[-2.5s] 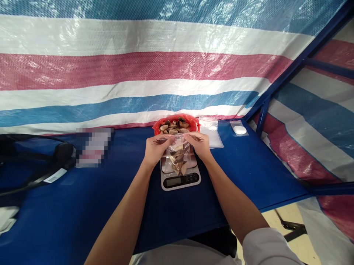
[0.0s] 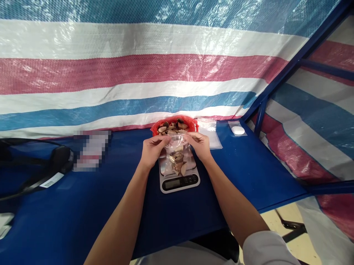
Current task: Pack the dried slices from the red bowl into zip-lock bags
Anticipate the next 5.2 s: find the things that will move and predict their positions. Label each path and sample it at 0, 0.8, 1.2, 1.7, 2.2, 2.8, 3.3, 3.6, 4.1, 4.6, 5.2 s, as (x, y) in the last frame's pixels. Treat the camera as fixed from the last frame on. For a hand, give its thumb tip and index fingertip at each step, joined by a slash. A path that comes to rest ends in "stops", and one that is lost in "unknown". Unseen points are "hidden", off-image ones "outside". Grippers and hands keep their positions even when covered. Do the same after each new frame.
clear zip-lock bag of dried slices: (177, 155) (168, 157) (142, 156) (139, 147) (139, 144) (139, 143) (136, 142) stops
left hand: (173, 138)/(171, 141) (159, 137)/(162, 139) (127, 137)/(133, 141) (120, 139)/(119, 134) (134, 147)/(137, 142) (134, 146)/(137, 139) (134, 146)/(138, 140) (143, 148)/(146, 143) (149, 150)/(151, 143) stops
right hand: (184, 137)/(183, 137) (177, 138)/(175, 138) (146, 138)/(146, 139) (141, 127)/(140, 131) (139, 144)/(136, 141) (139, 152)/(138, 147) (146, 152)/(143, 150) (174, 151)/(170, 148) (200, 145)/(197, 139) (198, 148)/(195, 140) (200, 144)/(198, 138)

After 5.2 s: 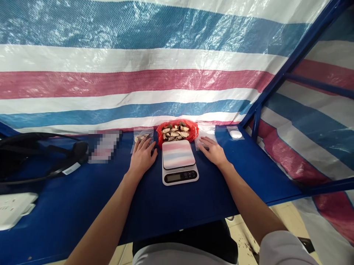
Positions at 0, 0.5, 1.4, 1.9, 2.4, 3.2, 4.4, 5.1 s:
clear zip-lock bag: hidden (206, 138) (204, 138) (204, 136) (178, 144) (177, 144) (165, 152) (160, 150)
left hand: (156, 149)/(157, 143) (156, 145)/(156, 141) (154, 144)/(156, 140) (159, 140)/(162, 137) (168, 138)/(169, 135) (165, 136)/(165, 135) (161, 137)/(161, 136) (164, 129)/(161, 140)
right hand: (200, 145)/(198, 140) (200, 142)/(198, 139) (207, 137)/(205, 137) (205, 130)/(201, 131) (180, 135)/(178, 138) (186, 132)/(181, 135) (173, 134)/(172, 130) (172, 136)/(171, 135)

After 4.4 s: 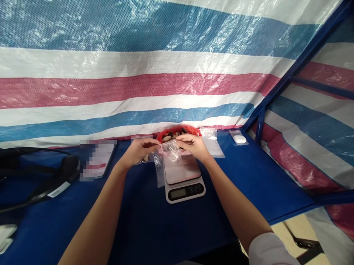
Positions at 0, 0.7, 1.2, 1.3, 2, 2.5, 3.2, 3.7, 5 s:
clear zip-lock bag: (168, 163) (162, 161) (163, 162) (163, 163) (168, 160) (175, 157) (174, 156) (173, 158) (166, 155)
left hand: (163, 148)/(162, 146) (166, 139)/(163, 151) (171, 144)/(168, 152) (172, 145)/(170, 155) (170, 146)/(167, 149) (185, 160)/(172, 134) (179, 155)/(174, 137) (180, 158)/(175, 137) (174, 151)/(171, 137)
right hand: (176, 144)/(174, 139) (175, 145)/(173, 145) (173, 148)/(171, 146) (173, 149)/(171, 148) (178, 145)/(176, 146) (179, 143)/(177, 144) (185, 138)/(183, 137) (177, 147)/(176, 148) (176, 143)/(173, 144)

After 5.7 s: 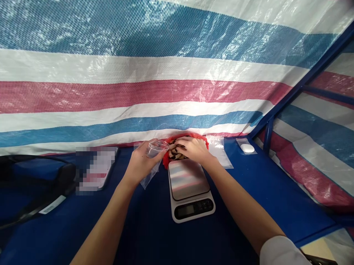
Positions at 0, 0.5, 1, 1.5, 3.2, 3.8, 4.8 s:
clear zip-lock bag: (153, 162) (154, 163) (156, 163) (164, 165) (164, 168) (160, 165) (163, 167)
pale dried slices with dark rind: hidden hidden (176, 145) (175, 150) hidden (161, 171) hidden
left hand: (166, 150)/(160, 144) (166, 151)/(162, 145) (170, 154)/(165, 142) (178, 161)/(173, 142) (179, 162)/(175, 143) (172, 156)/(166, 142) (176, 159)/(172, 142)
right hand: (178, 147)/(175, 145) (172, 148)/(170, 147) (178, 148)/(175, 148) (179, 155)/(173, 148) (175, 158)/(171, 157) (182, 150)/(180, 150) (185, 147)/(181, 146)

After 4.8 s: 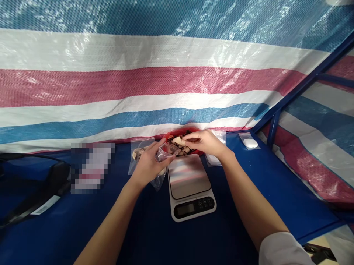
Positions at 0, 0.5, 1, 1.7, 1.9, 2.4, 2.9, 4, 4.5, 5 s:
clear zip-lock bag: (161, 166) (166, 165) (167, 167) (168, 165) (171, 163) (183, 165) (190, 163) (187, 160) stops
pale dried slices with dark rind: (177, 140) (174, 149) (171, 160) hidden hidden hidden hidden hidden hidden hidden
left hand: (175, 157)/(170, 138) (181, 162)/(177, 141) (181, 164)/(178, 142) (181, 160)/(176, 139) (182, 162)/(178, 141) (185, 174)/(183, 151) (185, 173)/(184, 155) (159, 172)/(159, 160) stops

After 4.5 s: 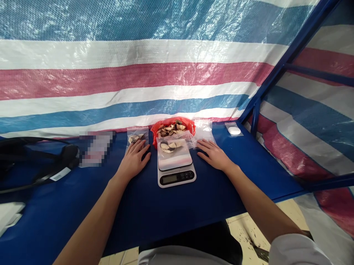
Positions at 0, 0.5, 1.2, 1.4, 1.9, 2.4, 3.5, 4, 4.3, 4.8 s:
clear zip-lock bag: (175, 145) (175, 145) (177, 144) (177, 145) (175, 150) (173, 147) (176, 149) (175, 149) (174, 150) (173, 152)
left hand: (150, 153)/(152, 146) (149, 152)/(151, 145) (168, 146)/(171, 141) (168, 148)/(170, 142) (169, 146)/(170, 139) (178, 132)/(180, 132) (173, 130)/(173, 133) (170, 134)/(169, 139) (170, 136)/(168, 140) (164, 135)/(164, 138)
right hand: (199, 153)/(194, 145) (199, 153)/(195, 145) (188, 138)/(188, 134) (187, 141)/(188, 137) (188, 144)/(187, 140) (180, 137)/(177, 132) (183, 131)/(182, 131) (182, 131)/(181, 134) stops

